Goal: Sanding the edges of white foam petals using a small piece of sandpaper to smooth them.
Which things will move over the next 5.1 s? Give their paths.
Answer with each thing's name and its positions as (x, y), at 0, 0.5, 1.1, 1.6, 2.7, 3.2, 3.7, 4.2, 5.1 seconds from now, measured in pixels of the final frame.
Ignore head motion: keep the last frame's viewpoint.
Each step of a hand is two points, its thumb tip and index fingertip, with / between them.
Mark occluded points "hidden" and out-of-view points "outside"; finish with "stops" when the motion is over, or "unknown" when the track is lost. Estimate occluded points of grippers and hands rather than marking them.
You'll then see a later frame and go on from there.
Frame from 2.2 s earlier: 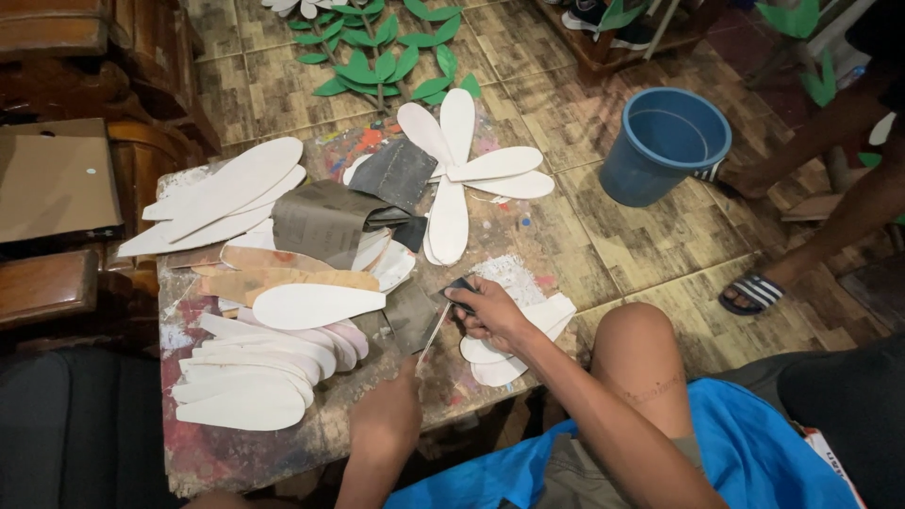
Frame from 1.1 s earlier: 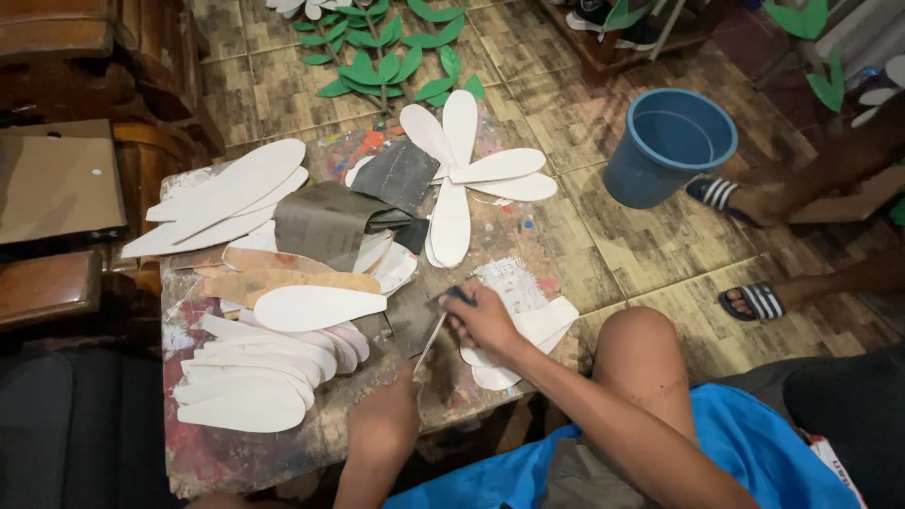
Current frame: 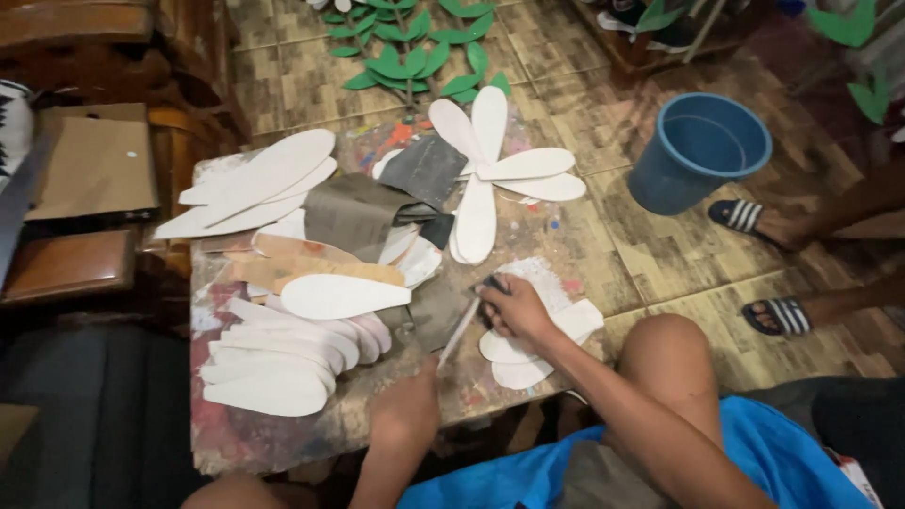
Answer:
white foam petal: (454, 339) (451, 344) (451, 342) (454, 342) (453, 337) (455, 340) (462, 346) (460, 339) (440, 318)
small dark sandpaper piece: (491, 288) (490, 296) (505, 281) (503, 298) (500, 280) (494, 300) (500, 311) (495, 301) (507, 295)
left hand: (426, 390)/(427, 376) (426, 391)/(428, 370) (419, 395)/(423, 372) (421, 397)/(426, 376) (419, 397)/(426, 366) (422, 397)/(426, 370) (422, 398)/(427, 361) (425, 391)/(428, 365) (390, 386)/(407, 314)
right hand: (481, 293)/(486, 299) (490, 291)/(507, 294) (518, 296)/(498, 265) (493, 305)/(487, 298) (512, 274)/(517, 281) (488, 300)/(482, 298) (497, 310)/(495, 311) (493, 296)/(494, 300) (492, 281)/(488, 293)

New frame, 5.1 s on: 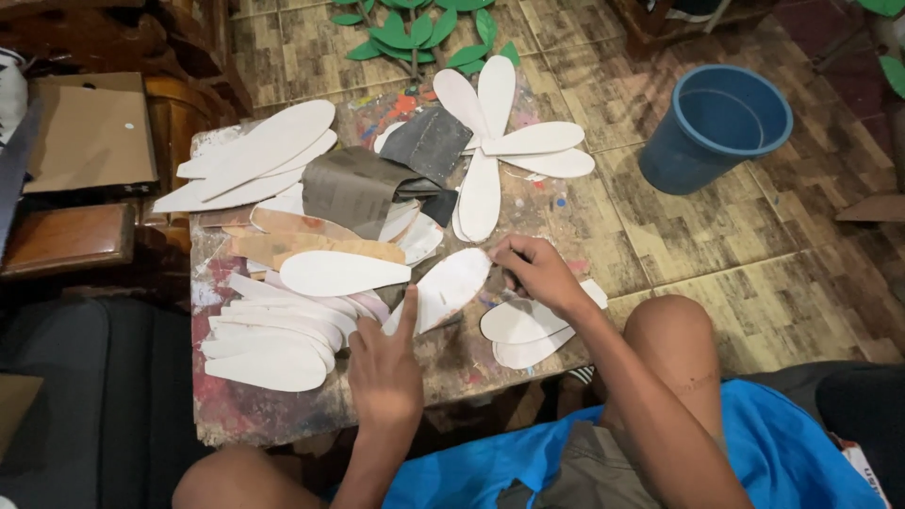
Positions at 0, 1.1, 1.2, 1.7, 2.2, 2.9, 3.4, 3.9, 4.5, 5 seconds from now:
white foam petal: (443, 291) (446, 288) (447, 289) (426, 290) (417, 288) (412, 257) (418, 261) (430, 265) (461, 309) (445, 342)
left hand: (392, 360)/(409, 287) (440, 330)/(417, 288) (445, 329)/(418, 289) (413, 323)/(390, 287) (405, 325)/(380, 280) (373, 292)/(414, 323) (387, 296)/(443, 325) (392, 298)/(446, 329) (423, 305)/(448, 285) (460, 322)/(454, 284)
right hand: (497, 254)/(491, 266) (494, 264)/(498, 266) (495, 265)/(501, 266) (487, 270)/(480, 266) (477, 263)/(481, 264) (534, 220)/(523, 223) (528, 223)/(515, 226) (518, 226)/(503, 231) (488, 262)/(481, 269) (487, 267)/(483, 254)

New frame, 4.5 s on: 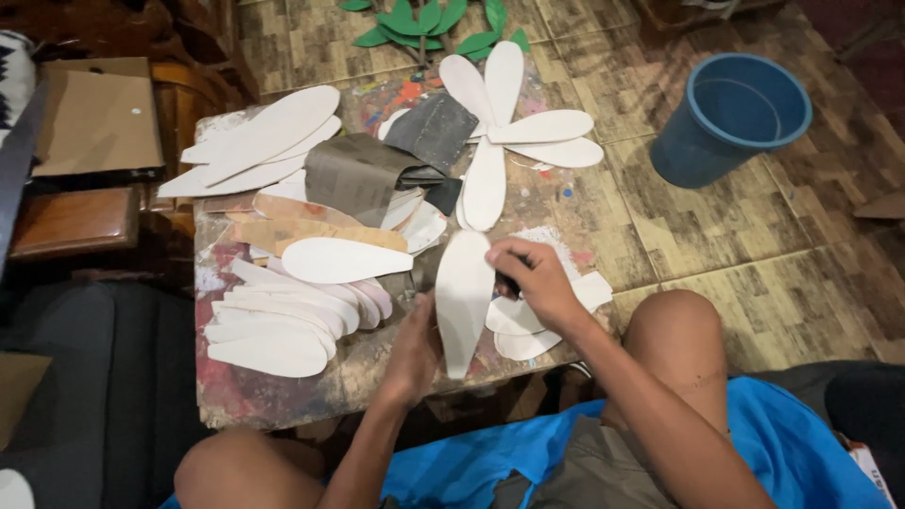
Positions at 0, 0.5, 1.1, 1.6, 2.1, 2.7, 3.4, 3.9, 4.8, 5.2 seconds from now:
white foam petal: (464, 300) (447, 332) (456, 321) (461, 317) (475, 307) (481, 317) (466, 307) (465, 339) (455, 330) (454, 327)
small dark sandpaper piece: (509, 274) (503, 261) (494, 277) (494, 279) (505, 264) (504, 275) (514, 254) (481, 260) (491, 273) (490, 271)
left hand: (425, 294)/(451, 275) (462, 313)/(458, 275) (460, 319)/(474, 287) (462, 319)/(480, 285) (471, 318)/(492, 286) (477, 321)/(492, 285) (468, 321)/(476, 284) (469, 309)/(470, 267) (458, 302)/(448, 260) (456, 302)/(445, 260)
right hand: (491, 253)/(485, 260) (490, 258)/(487, 245) (478, 281)/(491, 268) (478, 276)/(493, 272) (487, 275)/(501, 272) (494, 275)/(510, 275) (515, 253)/(524, 254) (488, 258)/(497, 264) (474, 271)/(487, 272) (471, 271)/(485, 271)

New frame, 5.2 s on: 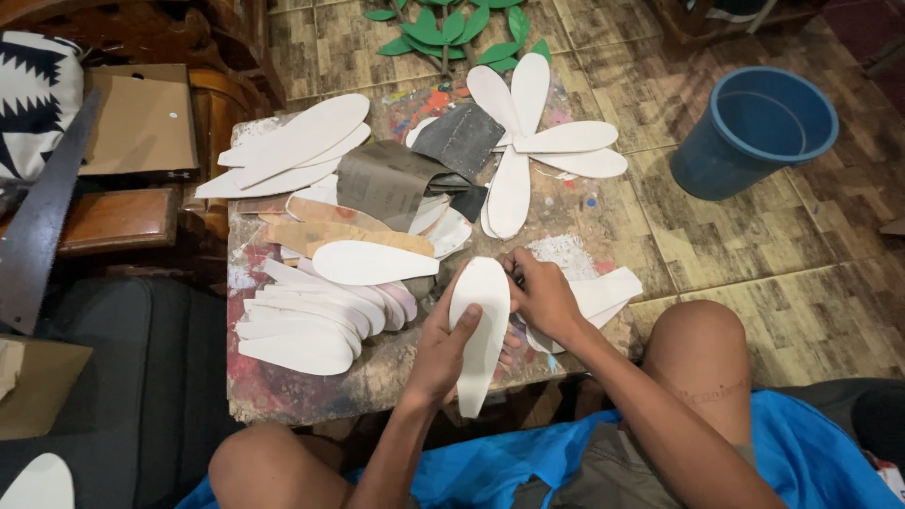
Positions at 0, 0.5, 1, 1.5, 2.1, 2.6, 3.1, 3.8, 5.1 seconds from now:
white foam petal: (479, 332) (468, 310) (444, 315) (483, 318) (485, 338) (463, 347) (471, 325) (471, 330) (475, 305)
small dark sandpaper piece: (515, 277) (516, 262) (503, 286) (511, 267) (533, 262) (525, 261) (470, 294) (478, 311) (488, 280)
left hand: (482, 307)/(472, 265) (483, 312)/(473, 267) (470, 325)/(462, 271) (498, 319)/(494, 277) (502, 297)/(516, 336) (472, 322)/(474, 306) (475, 331)/(477, 329) (471, 330)/(477, 320) (492, 302)/(484, 276)
right hand: (496, 276)/(509, 276) (511, 255)/(513, 250) (485, 284)/(493, 272) (504, 264)/(508, 259) (527, 243)/(527, 239) (513, 265)/(513, 256) (489, 304)/(468, 286) (497, 310)/(470, 290) (502, 279)/(481, 251)

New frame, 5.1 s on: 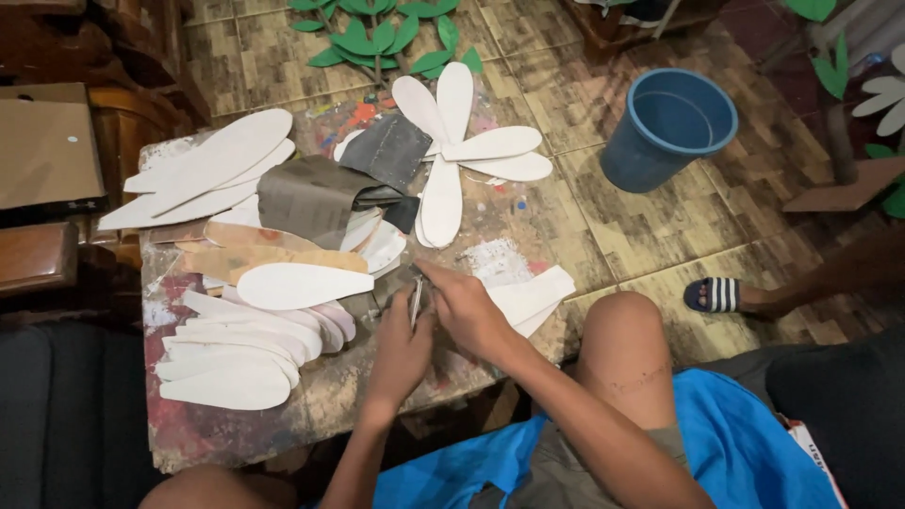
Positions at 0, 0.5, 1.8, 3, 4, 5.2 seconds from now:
white foam petal: (414, 314) (411, 344) (414, 349) (417, 337) (444, 335) (425, 338)
small dark sandpaper piece: (424, 287) (425, 278) (427, 280) (448, 274) (453, 284) hidden
left hand: (431, 309)/(423, 283) (432, 302)/(433, 290) (403, 296)/(434, 312) (427, 302)/(434, 293) (464, 330)/(469, 322) (442, 331)/(429, 293)
right hand: (438, 285)/(416, 258) (435, 284)/(418, 264) (432, 283)/(417, 267) (451, 260)/(429, 242) (458, 256)/(439, 233) (438, 261)/(414, 253)

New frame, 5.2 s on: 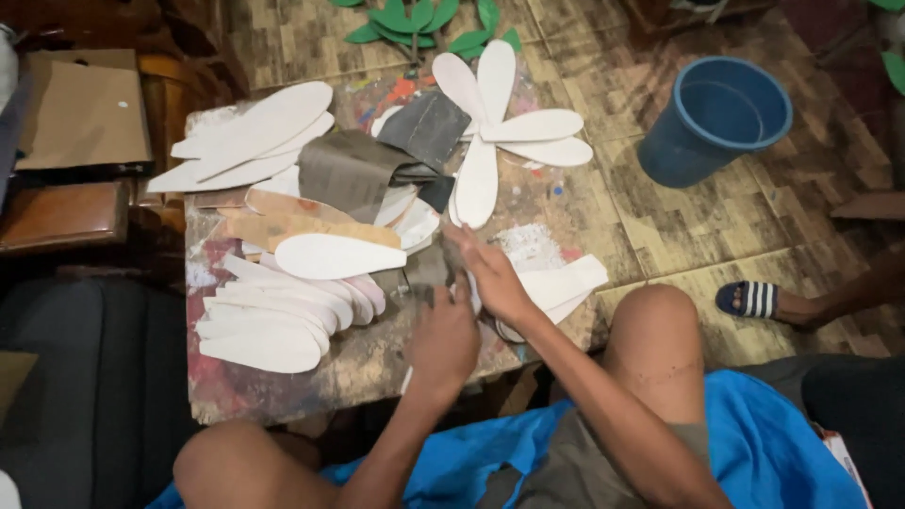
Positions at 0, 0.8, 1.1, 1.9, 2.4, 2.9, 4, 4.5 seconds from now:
white foam petal: (450, 322) (440, 315) (414, 324) (455, 330) (453, 340) (452, 339) (449, 358) (461, 348)
left hand: (467, 317)/(456, 279) (468, 312)/(452, 269) (449, 305)/(437, 272) (475, 303)/(493, 318) (470, 312)/(494, 323) (476, 318)/(493, 322) (489, 327)/(494, 329) (474, 316)/(484, 303)
right hand: (469, 247)/(444, 237) (473, 249)/(452, 234) (453, 261)/(434, 245) (493, 243)/(473, 236) (485, 275)/(464, 269) (487, 278)/(472, 270) (467, 265)/(436, 262) (472, 254)/(449, 244)

